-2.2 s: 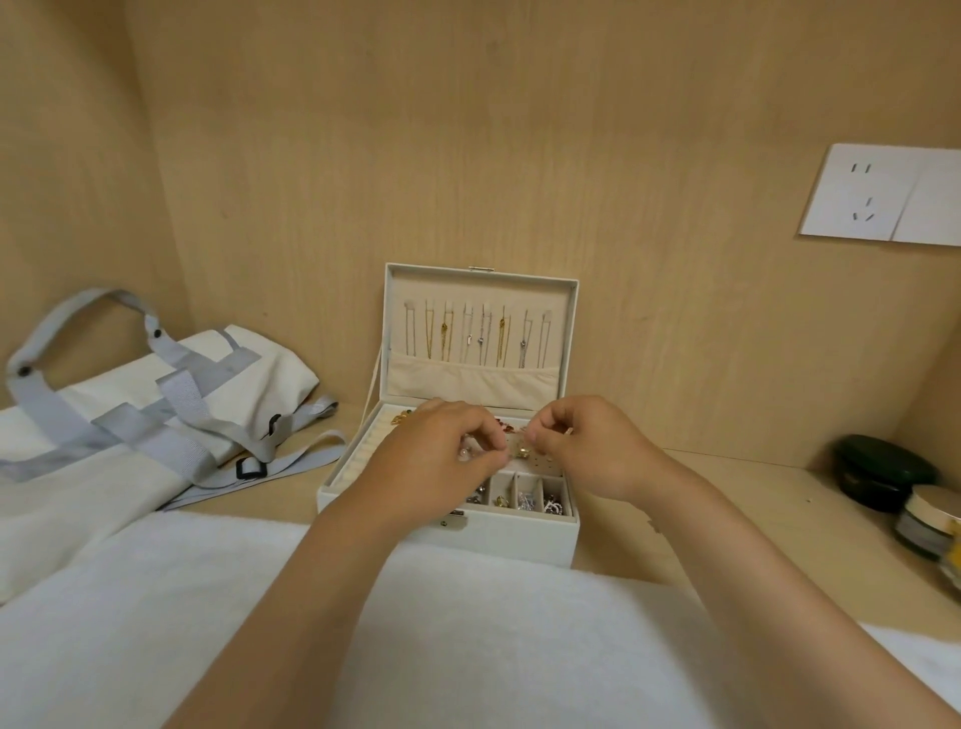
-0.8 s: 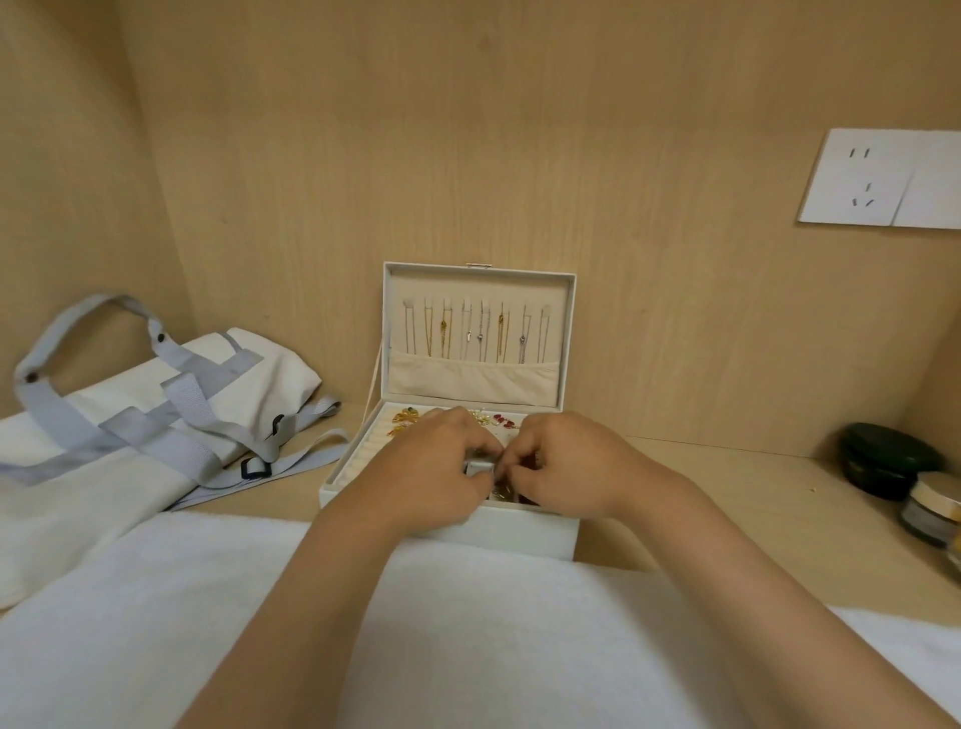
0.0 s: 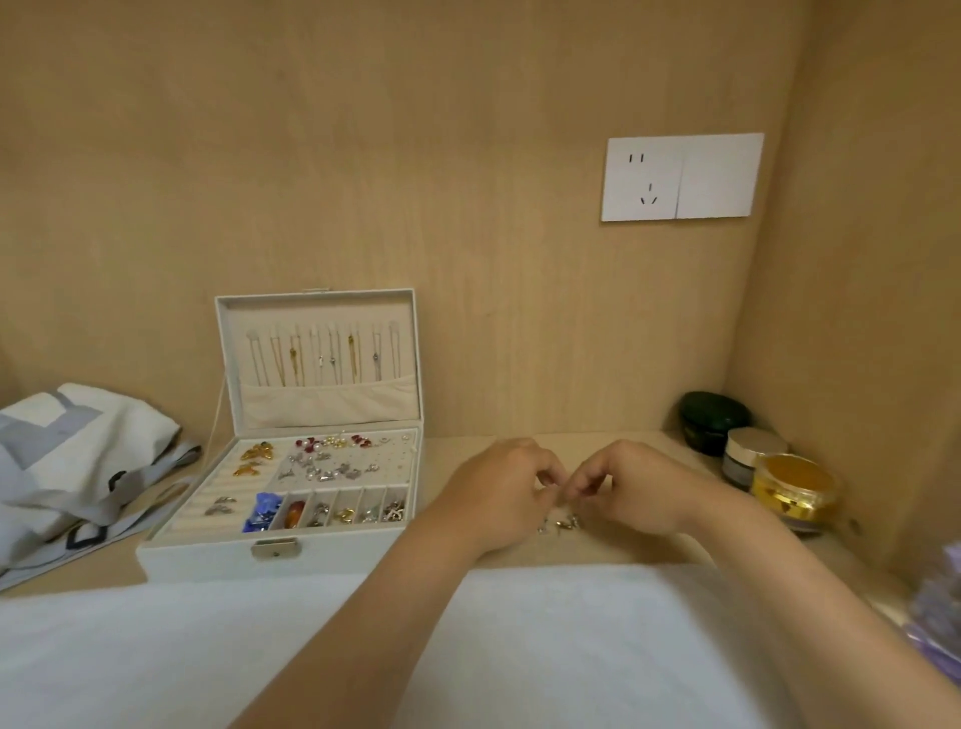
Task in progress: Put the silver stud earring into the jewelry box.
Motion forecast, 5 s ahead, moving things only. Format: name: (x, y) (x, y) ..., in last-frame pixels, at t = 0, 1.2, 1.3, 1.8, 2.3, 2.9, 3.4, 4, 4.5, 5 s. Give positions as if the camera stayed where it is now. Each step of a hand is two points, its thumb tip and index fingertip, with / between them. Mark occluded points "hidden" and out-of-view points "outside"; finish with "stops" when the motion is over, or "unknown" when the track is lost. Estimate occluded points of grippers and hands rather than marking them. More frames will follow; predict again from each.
silver stud earring: hidden (542, 469) (536, 462) (442, 437) (328, 496) (332, 509) hidden hidden hidden hidden
silver stud earring: hidden hidden hidden hidden hidden hidden hidden (540, 520) (528, 518) (534, 493)
left hand: (559, 484)/(569, 483) (543, 475)/(556, 466) (539, 469)/(545, 458) (439, 440)/(440, 435) (319, 500)/(337, 482) (326, 502)/(339, 489) (381, 475)/(392, 458) (528, 505)/(545, 503) (512, 514)/(533, 512) (533, 507)/(550, 485)
right hand: (575, 497)/(558, 501) (549, 472)/(552, 474) (547, 470)/(543, 466) (449, 435)/(444, 435) (337, 498)/(327, 497) (338, 508)/(332, 515) (440, 458)/(429, 456) (557, 507)/(556, 516) (542, 516)/(546, 525) (542, 489)/(545, 507)

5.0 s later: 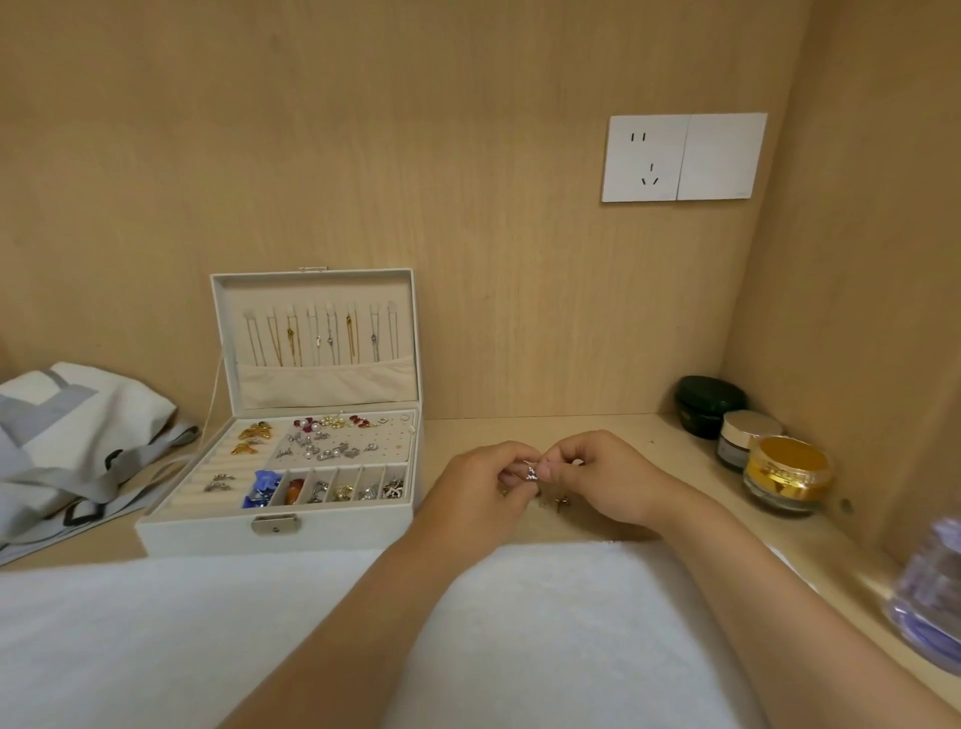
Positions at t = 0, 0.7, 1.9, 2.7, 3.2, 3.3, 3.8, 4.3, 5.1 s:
silver stud earring: (532, 472) (488, 458) (386, 368) (327, 379) (344, 381) (342, 373) (341, 369) (337, 369) (373, 429)
left hand: (530, 486)/(547, 465) (495, 448)/(509, 433) (380, 363)/(385, 365) (327, 376)/(330, 373) (339, 372)/(354, 378) (337, 366)/(352, 374) (338, 363)/(350, 375) (331, 360)/(342, 372) (364, 429)/(372, 422)
right hand: (539, 469)/(542, 486) (522, 501)/(513, 498) (394, 368)/(392, 365) (355, 428)/(357, 423) (354, 387)/(348, 374) (349, 386)/(344, 369) (333, 382)/(336, 363) (338, 355)/(344, 365) (382, 432)/(378, 430)

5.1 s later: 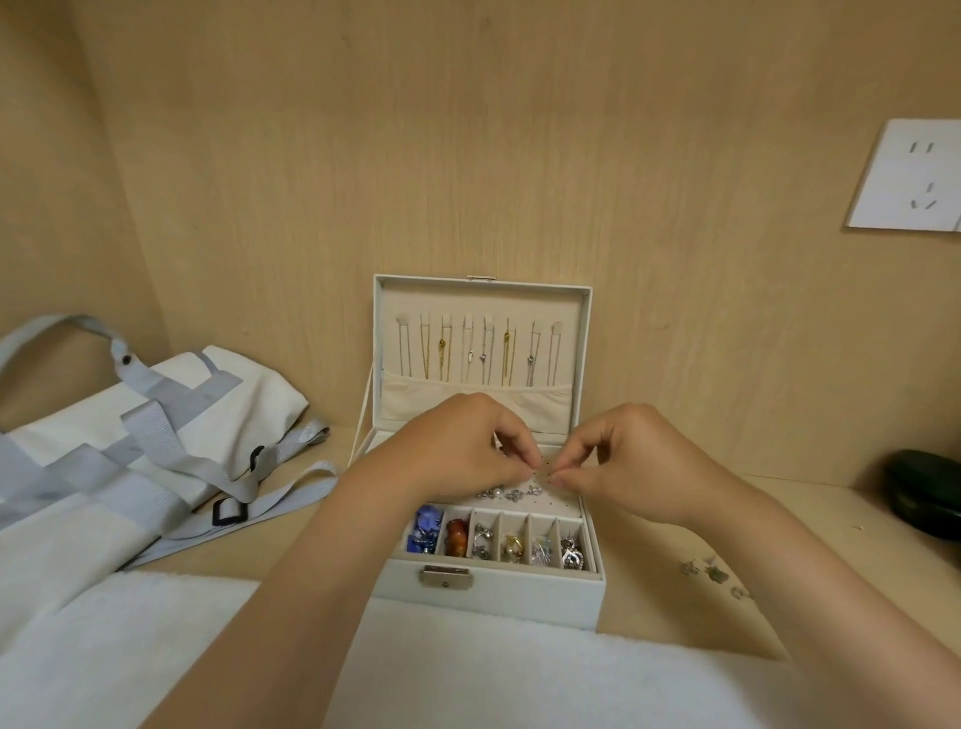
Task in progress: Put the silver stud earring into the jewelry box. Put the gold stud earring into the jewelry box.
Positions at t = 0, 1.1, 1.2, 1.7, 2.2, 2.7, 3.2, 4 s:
silver stud earring: (545, 473) (531, 453) (530, 440) (515, 416) (478, 462) (480, 474) (482, 475) hidden
left hand: (534, 472)/(545, 465) (529, 449)/(527, 448) (529, 438)/(529, 435) (508, 410)/(514, 404) (456, 458)/(482, 443) (459, 466)/(485, 453) (465, 468)/(484, 453) (715, 524)/(729, 525)
right hand: (555, 478)/(552, 477) (541, 456)/(533, 453) (537, 445)/(529, 430) (513, 423)/(515, 418) (483, 467)/(486, 466) (491, 471)/(484, 471) (485, 470)/(483, 469) (750, 545)/(737, 547)

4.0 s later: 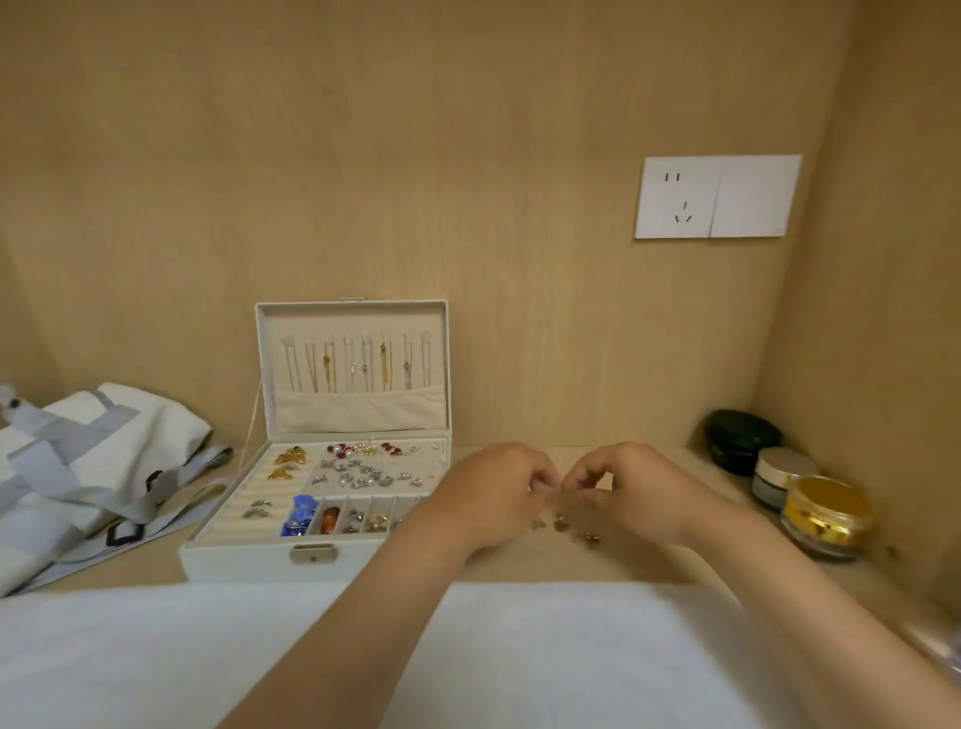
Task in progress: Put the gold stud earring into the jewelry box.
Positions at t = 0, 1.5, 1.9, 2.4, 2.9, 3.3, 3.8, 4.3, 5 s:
gold stud earring: (562, 525) (569, 488) (509, 431) (381, 405) (416, 432) (384, 451) (393, 466) stops
gold stud earring: hidden hidden hidden hidden (354, 411) (352, 416) (351, 407) (359, 404) (378, 462)
left hand: (544, 482)/(559, 481) (560, 502)/(566, 486) (508, 438)/(506, 438) (375, 411)/(377, 405) (361, 402)/(357, 416) (360, 416)/(364, 408) (352, 403)/(358, 394) (367, 392)/(376, 402) (364, 458)/(393, 460)
right hand: (576, 495)/(564, 498) (576, 493)/(569, 490) (506, 436)/(508, 428) (383, 409)/(381, 400) (412, 435)/(408, 433) (376, 452)/(377, 449) (383, 438)/(371, 436) (363, 415)/(365, 398) (390, 466)/(390, 463)

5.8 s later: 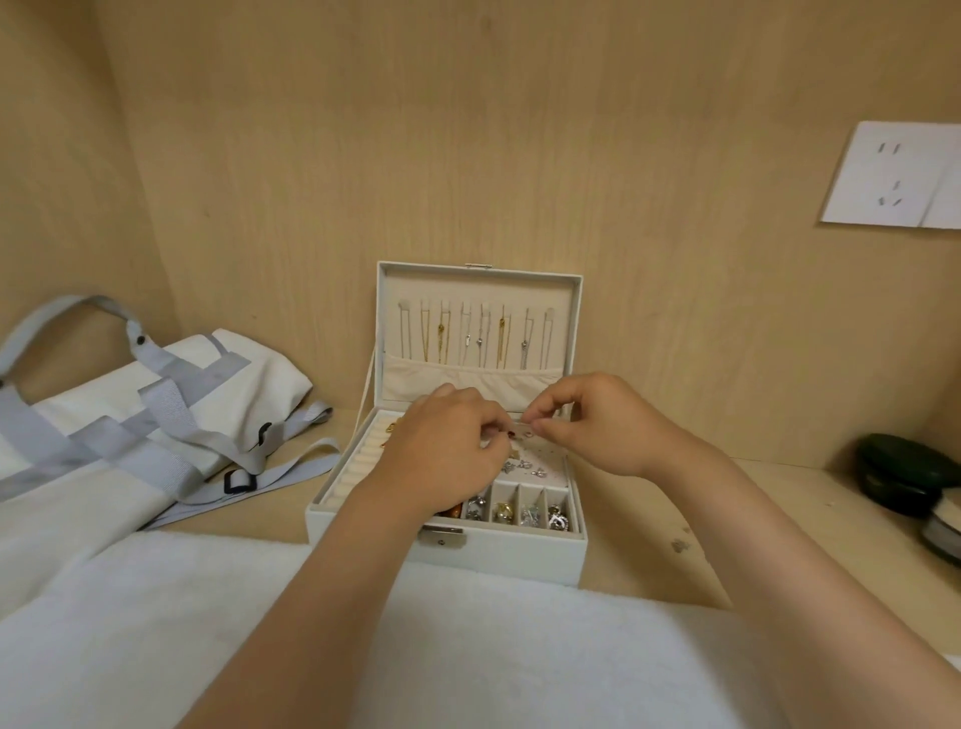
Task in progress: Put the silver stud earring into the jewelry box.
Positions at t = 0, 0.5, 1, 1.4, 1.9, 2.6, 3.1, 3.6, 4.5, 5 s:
silver stud earring: hidden hidden (735, 558) (739, 500) (709, 536) (676, 483) (578, 377) (532, 382) (523, 389) (545, 388)
left hand: (503, 428)/(517, 420) (673, 478)/(690, 485) (683, 515)/(694, 512) (735, 532)/(753, 508) (697, 491)/(702, 481) (669, 480)/(672, 472) (581, 385)/(576, 387) (533, 387)/(537, 396) (523, 383)/(528, 389) (549, 377)/(546, 378)
right hand: (538, 424)/(526, 425) (718, 502)/(703, 500) (738, 546)/(716, 541) (737, 494)/(727, 501) (717, 530)/(704, 538) (679, 492)/(680, 491) (570, 384)/(573, 377) (533, 389)/(532, 379) (535, 432)/(537, 438) (545, 399)/(544, 384)

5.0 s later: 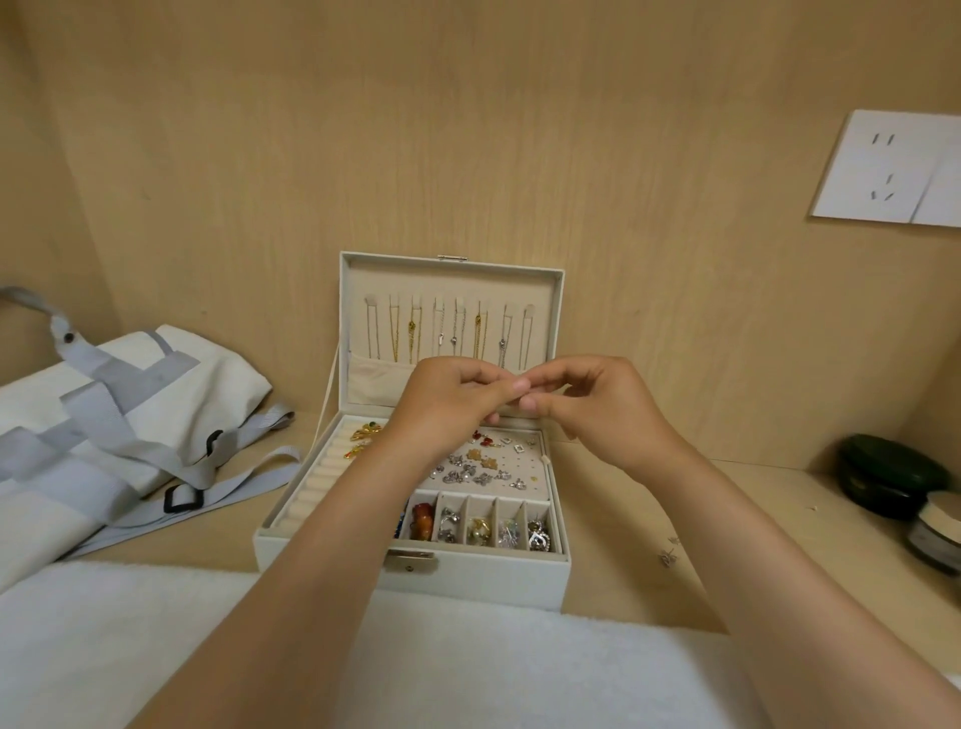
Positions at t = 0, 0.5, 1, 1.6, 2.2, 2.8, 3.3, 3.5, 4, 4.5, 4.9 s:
silver stud earring: (524, 392) (543, 427) (523, 445) (529, 446) (535, 447) (535, 447) (535, 447) (535, 447) (535, 447) hidden hidden
silver stud earring: hidden hidden hidden hidden (675, 551) (683, 528) (680, 513) (679, 521) (672, 536) (621, 448) (515, 415)
left hand: (529, 381)/(525, 382) (519, 421)/(530, 416) (512, 437)/(520, 440) (533, 425)/(543, 415) (675, 552)/(670, 530) (679, 542)/(673, 534) (691, 517)/(682, 507) (685, 515)/(678, 520) (674, 537)/(666, 544) (587, 447)/(575, 452) (488, 419)/(510, 412)
right hand: (524, 404)/(523, 387) (545, 428)/(542, 425) (533, 444)/(518, 444) (573, 438)/(569, 436) (688, 556)/(674, 542) (697, 525)/(688, 531) (679, 530)/(673, 493) (679, 541)/(670, 511) (676, 539)/(674, 547) (623, 441)/(626, 457) (521, 401)/(515, 418)

